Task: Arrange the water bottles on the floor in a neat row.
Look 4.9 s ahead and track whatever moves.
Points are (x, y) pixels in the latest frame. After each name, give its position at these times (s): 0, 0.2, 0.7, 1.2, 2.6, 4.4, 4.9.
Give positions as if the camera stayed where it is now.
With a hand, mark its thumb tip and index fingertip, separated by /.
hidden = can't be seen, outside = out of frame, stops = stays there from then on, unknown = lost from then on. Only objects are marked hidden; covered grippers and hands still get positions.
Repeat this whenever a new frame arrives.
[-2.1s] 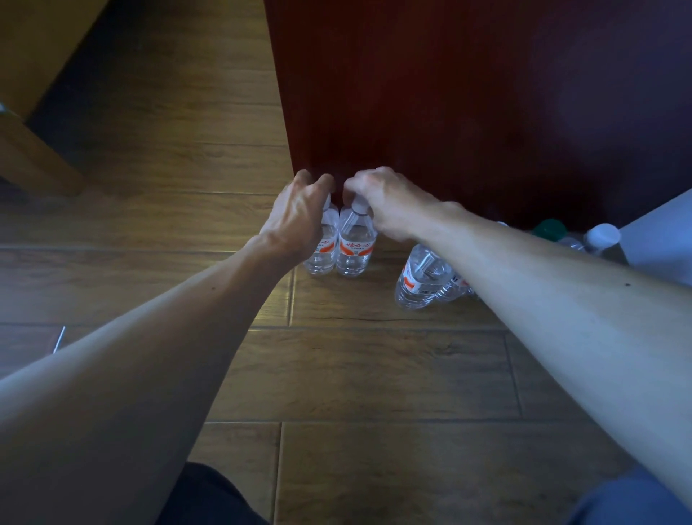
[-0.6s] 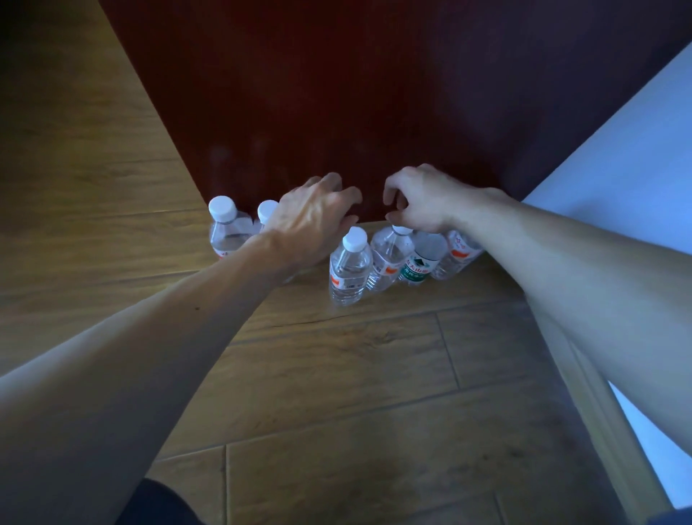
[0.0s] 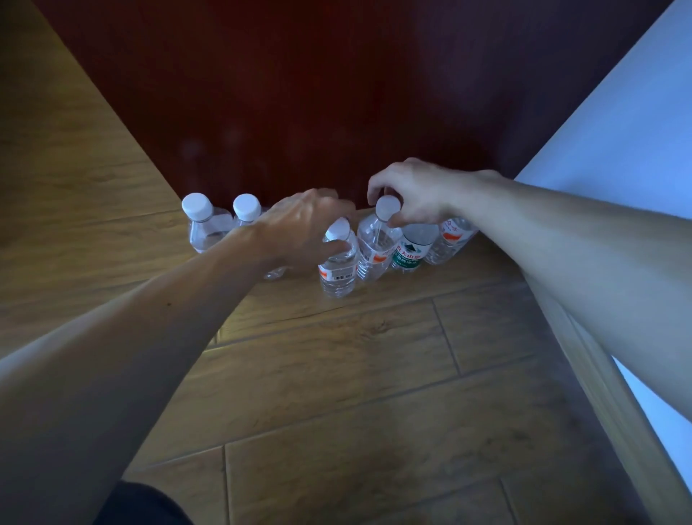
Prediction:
clear bottle with white cap and orange label: (338, 261) (338, 261) (332, 263) (324, 261) (303, 237) (304, 246) (301, 245)
clear bottle with white cap and orange label: (376, 241) (376, 241) (374, 244) (366, 242) (343, 236) stops
left hand: (351, 243)/(348, 227) (332, 241)/(341, 233) (322, 244)/(336, 223) (306, 236)/(327, 225) (305, 195)/(283, 191) (315, 215)/(299, 197) (318, 209)/(289, 199)
right hand: (384, 226)/(372, 208) (387, 218)/(372, 208) (386, 216)/(373, 208) (380, 214)/(372, 202) (349, 204)/(340, 191) (362, 209)/(350, 205) (362, 209)/(350, 207)

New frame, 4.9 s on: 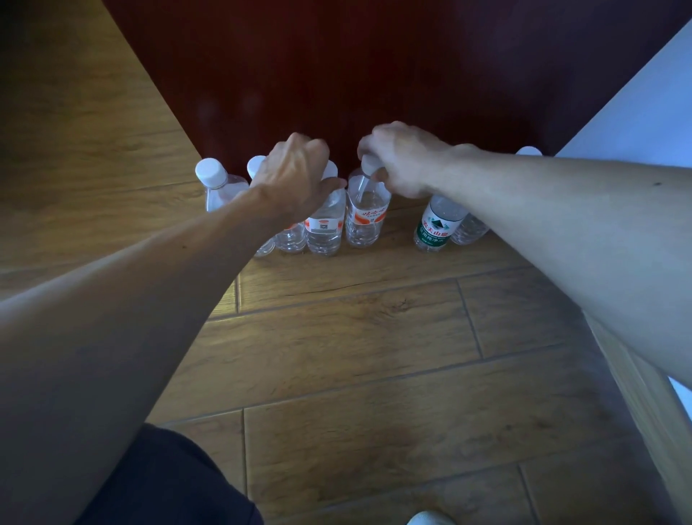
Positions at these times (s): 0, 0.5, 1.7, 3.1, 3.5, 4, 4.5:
clear bottle with white cap and orange label: (324, 215) (325, 214) (328, 229) (323, 211) (322, 210) (316, 174) (316, 174)
clear bottle with white cap and orange label: (367, 207) (370, 205) (374, 203) (353, 191) (350, 190) (342, 198) (342, 198)
left hand: (344, 176)/(314, 166) (317, 180)/(339, 148) (343, 177)/(325, 168) (305, 175)/(313, 160) (304, 172)/(313, 148) (298, 167)/(310, 130) (407, 145)/(399, 117)
right hand: (390, 178)/(377, 176) (394, 172)/(381, 169) (393, 168)/(381, 165) (360, 153)/(348, 141) (355, 159)/(347, 142) (359, 165)/(347, 124) (429, 144)/(423, 120)

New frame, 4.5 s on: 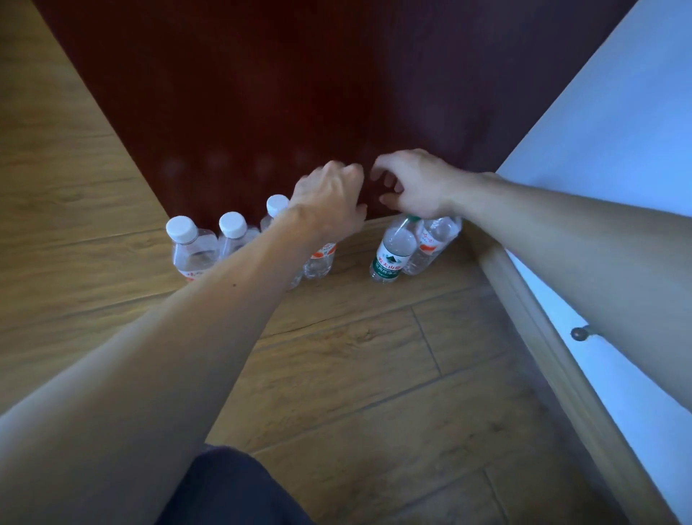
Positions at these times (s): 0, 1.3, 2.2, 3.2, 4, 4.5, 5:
clear bottle with green cap and green label: (395, 250) (395, 250) (388, 245) (348, 256) (316, 267) (310, 273) (320, 269)
clear bottle with white cap and orange label: (432, 240) (432, 240) (433, 237) (401, 239) (360, 237) (350, 235) (351, 233)
left hand: (363, 200)/(353, 177) (420, 215)/(412, 192) (413, 219)/(406, 202) (368, 228)/(362, 210) (331, 240)/(328, 221) (321, 248)/(317, 227) (329, 245)/(327, 222)
right hand: (381, 197)/(373, 178) (442, 205)/(441, 189) (445, 213)/(451, 203) (424, 207)/(408, 204) (375, 210)/(357, 201) (363, 203)/(344, 197) (363, 195)/(344, 194)

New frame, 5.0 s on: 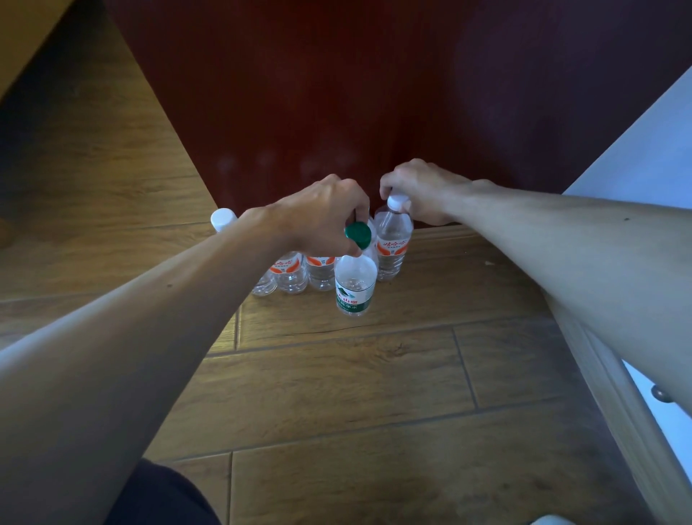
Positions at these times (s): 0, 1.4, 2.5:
clear bottle with green cap and green label: (356, 274) (457, 239) (442, 240)
clear bottle with white cap and orange label: (391, 240) (401, 255) (401, 255)
left hand: (359, 249)/(360, 225) (473, 211)/(460, 200) (455, 205)/(445, 184)
right hand: (406, 201)/(386, 199) (501, 214)/(489, 214) (526, 249)/(515, 251)

